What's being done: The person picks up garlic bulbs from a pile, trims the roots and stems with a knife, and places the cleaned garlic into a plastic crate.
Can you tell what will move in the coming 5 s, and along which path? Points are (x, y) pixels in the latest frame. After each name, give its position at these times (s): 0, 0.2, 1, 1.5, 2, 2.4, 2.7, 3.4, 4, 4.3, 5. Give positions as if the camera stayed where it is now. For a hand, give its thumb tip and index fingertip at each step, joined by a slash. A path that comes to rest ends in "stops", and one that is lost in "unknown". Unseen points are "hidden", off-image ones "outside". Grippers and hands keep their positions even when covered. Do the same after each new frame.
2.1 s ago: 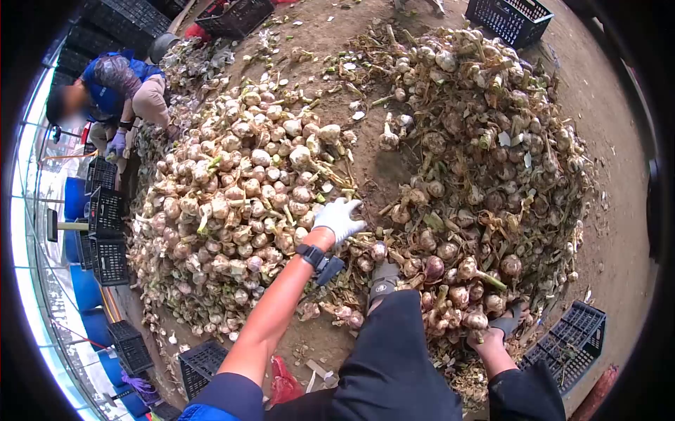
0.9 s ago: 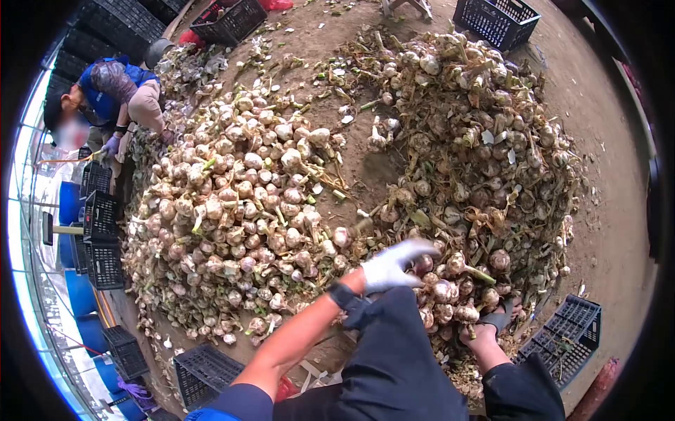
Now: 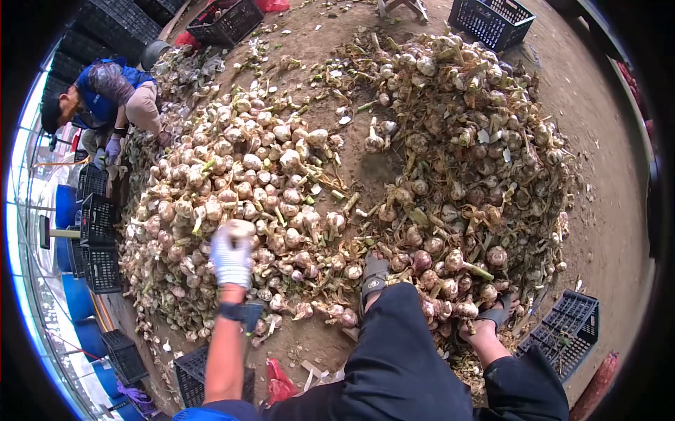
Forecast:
cleaver knife: hidden hidden hidden hidden hidden (541, 319) (541, 319) (538, 303) hidden hidden (435, 395)
garlic bulb: (241, 232) (170, 231) hidden hidden hidden hidden hidden hidden hidden hidden hidden
garlic bulb: hidden hidden (318, 246) (295, 278) (316, 238) hidden (565, 372) (474, 385) (511, 414) outside (465, 369)
left hand: (244, 234)/(236, 222) (207, 236)/(192, 211) (324, 263)/(323, 236) (297, 293)/(303, 270) (325, 272)/(330, 260) unknown
right hand: (462, 333)/(474, 334) (460, 336)/(469, 334) (460, 341)/(461, 340) (474, 316)/(479, 314) (454, 389)/(452, 381) (461, 388)/(459, 388) (487, 376)/(487, 376) (521, 320)/(522, 324) unknown

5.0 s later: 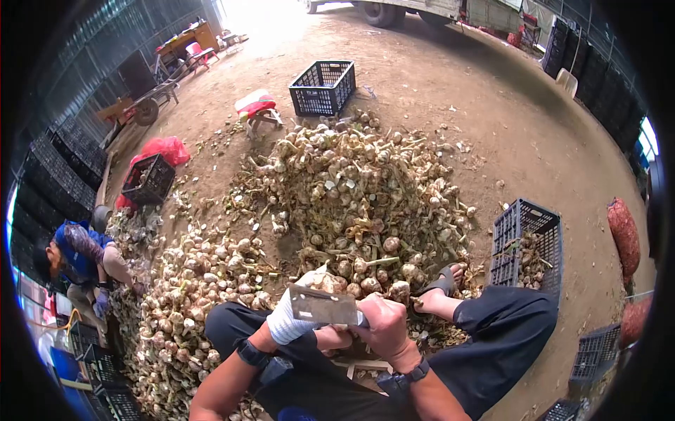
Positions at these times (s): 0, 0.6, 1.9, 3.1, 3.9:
cleaver knife: (329, 308) (332, 320) (397, 276) (357, 280) (407, 268)
garlic bulb: (330, 284) (338, 294) (336, 299) (333, 297) (142, 292)
left hand: (335, 319)/(328, 282) (344, 301)/(350, 281) (356, 320)/(351, 285) (335, 296)/(336, 284) (148, 297)/(135, 280)
right hand: (349, 321)/(360, 309) (338, 331)/(362, 315) (380, 287)/(381, 290) (351, 304)/(363, 305) (395, 284)/(409, 287)

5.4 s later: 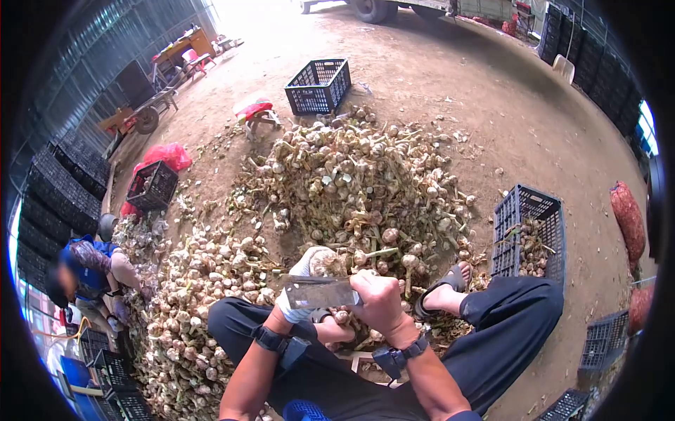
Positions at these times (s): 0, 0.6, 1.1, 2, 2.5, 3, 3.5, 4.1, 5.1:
cleaver knife: (325, 294) (370, 259) (333, 287) (378, 242) (360, 273) (397, 273) (411, 256) (361, 259) (311, 299)
garlic bulb: (327, 265) (331, 275) (331, 267) (328, 270) (317, 270) (163, 272) hidden hidden hidden
garlic bulb: hidden hidden hidden hidden hidden hidden hidden (341, 241) (311, 269)
left hand: (338, 295)/(332, 253) (346, 291)/(338, 264) (347, 290)/(332, 259) (347, 289)/(332, 249) (335, 270)/(328, 260) (154, 286)/(164, 249) (231, 255)/(246, 233) (338, 266)/(330, 240) (321, 288)/(314, 249)
right hand: (350, 297)/(355, 287) (371, 274)/(377, 270) (346, 294)/(350, 287) (354, 266)/(353, 272) (346, 282)/(354, 283) (388, 283)/(393, 289) (406, 274)/(408, 277) (345, 269)/(351, 260) (338, 296)/(338, 289)

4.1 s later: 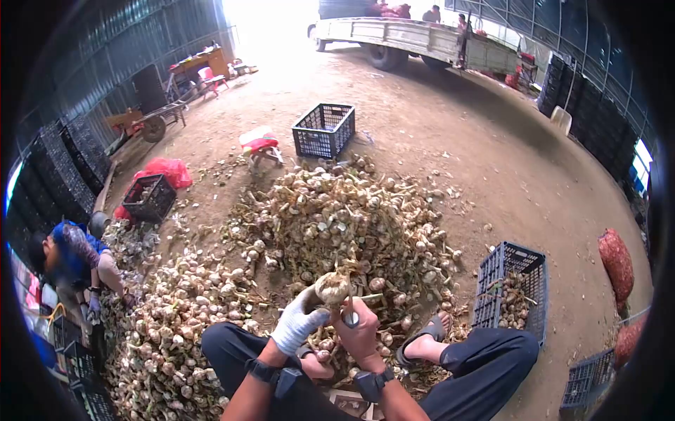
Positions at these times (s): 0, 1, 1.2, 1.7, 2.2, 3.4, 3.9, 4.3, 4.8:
cleaver knife: (350, 305) (300, 337) (303, 334) (344, 309) (350, 293) (367, 325) (339, 291) (357, 302) (332, 295)
garlic bulb: (333, 287) (303, 309) (305, 309) (314, 314) (298, 304) (196, 294) hidden hidden hidden
garlic bulb: hidden hidden hidden hidden hidden hidden (362, 299) (347, 304) (302, 304)
left hand: (329, 310)/(323, 285) (311, 327)/(307, 292) (317, 332)/(312, 299) (331, 331)/(318, 301) (314, 313)/(305, 285) (200, 293)/(191, 280) (256, 293)/(239, 269) (284, 308)/(273, 284) (309, 316)/(305, 291)
right hand: (334, 312)/(341, 306) (326, 336)/(327, 330) (329, 334)/(331, 328) (347, 318)/(354, 314) (328, 315)/(324, 317) (362, 334)/(366, 337) (354, 305)/(355, 302) (346, 308)/(351, 309) (312, 321)/(318, 318)

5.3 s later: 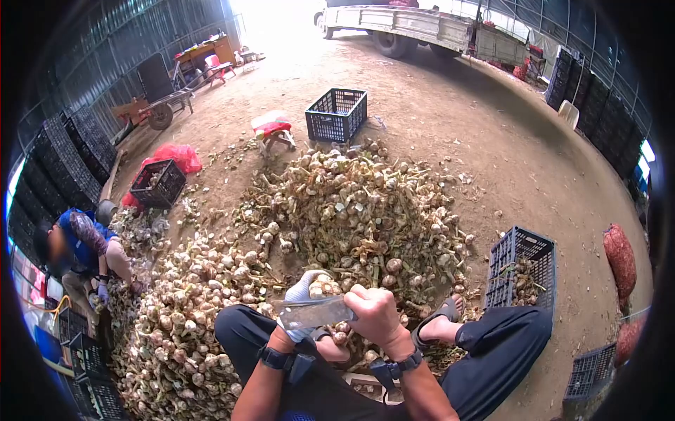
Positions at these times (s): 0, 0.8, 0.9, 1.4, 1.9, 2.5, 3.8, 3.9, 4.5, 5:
cleaver knife: (319, 313) (324, 312) (347, 291) (335, 302) (317, 310) (315, 321) (358, 270) (370, 262) (343, 277) (378, 291)
garlic bulb: (324, 288) (322, 292) (316, 295) (322, 286) (325, 291) (326, 296) (316, 292) (314, 291) (311, 296) (153, 280)
left hand: (336, 303)/(329, 276) (337, 311)/(327, 283) (334, 310)/(325, 283) (341, 307)/(328, 278) (333, 303)/(321, 276) (336, 312)/(329, 287) (329, 304)/(320, 271) (327, 299)/(325, 273) (325, 292)/(323, 286) (146, 291)/(163, 254)
right hand: (351, 307)/(354, 305) (353, 304)/(355, 301) (366, 296)/(369, 294) (349, 305)/(356, 299) (342, 313)/(347, 306) (343, 317)/(346, 308) (339, 297)/(336, 300) (345, 291)/(345, 294) (346, 298)/(349, 292) (374, 304)/(378, 309)

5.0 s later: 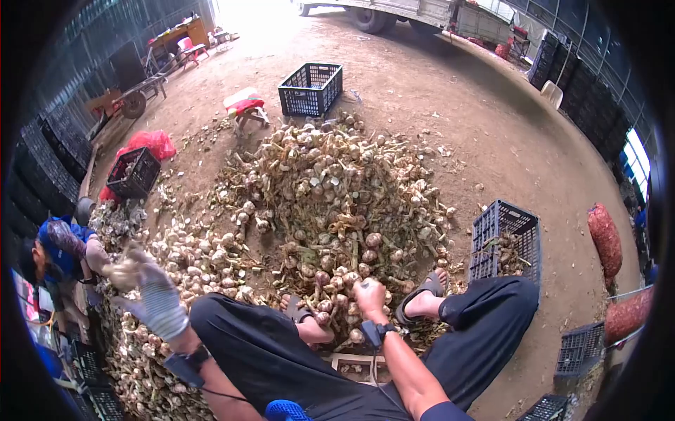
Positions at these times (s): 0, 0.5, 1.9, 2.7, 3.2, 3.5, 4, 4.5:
cleaver knife: (359, 267) (362, 242) (332, 271) (322, 294) (342, 253) (368, 241) (333, 269) (377, 265)
garlic bulb: hidden hidden (301, 266) (307, 276) (302, 273) (277, 274) (289, 286) (110, 284)
left hand: (119, 286)/(132, 246) (198, 261)/(214, 240) (324, 289)/(306, 254) (323, 296)/(307, 267) (313, 288)/(302, 255) (302, 279)/(282, 245) (299, 280)/(301, 271) (109, 303)/(123, 247)
right hand: (355, 282)/(360, 286) (366, 257)/(374, 258) (337, 283)/(347, 280) (338, 288)/(343, 284) (329, 278)/(327, 284) (339, 268)/(341, 274) (334, 283)/(342, 280) (372, 272)/(376, 279)

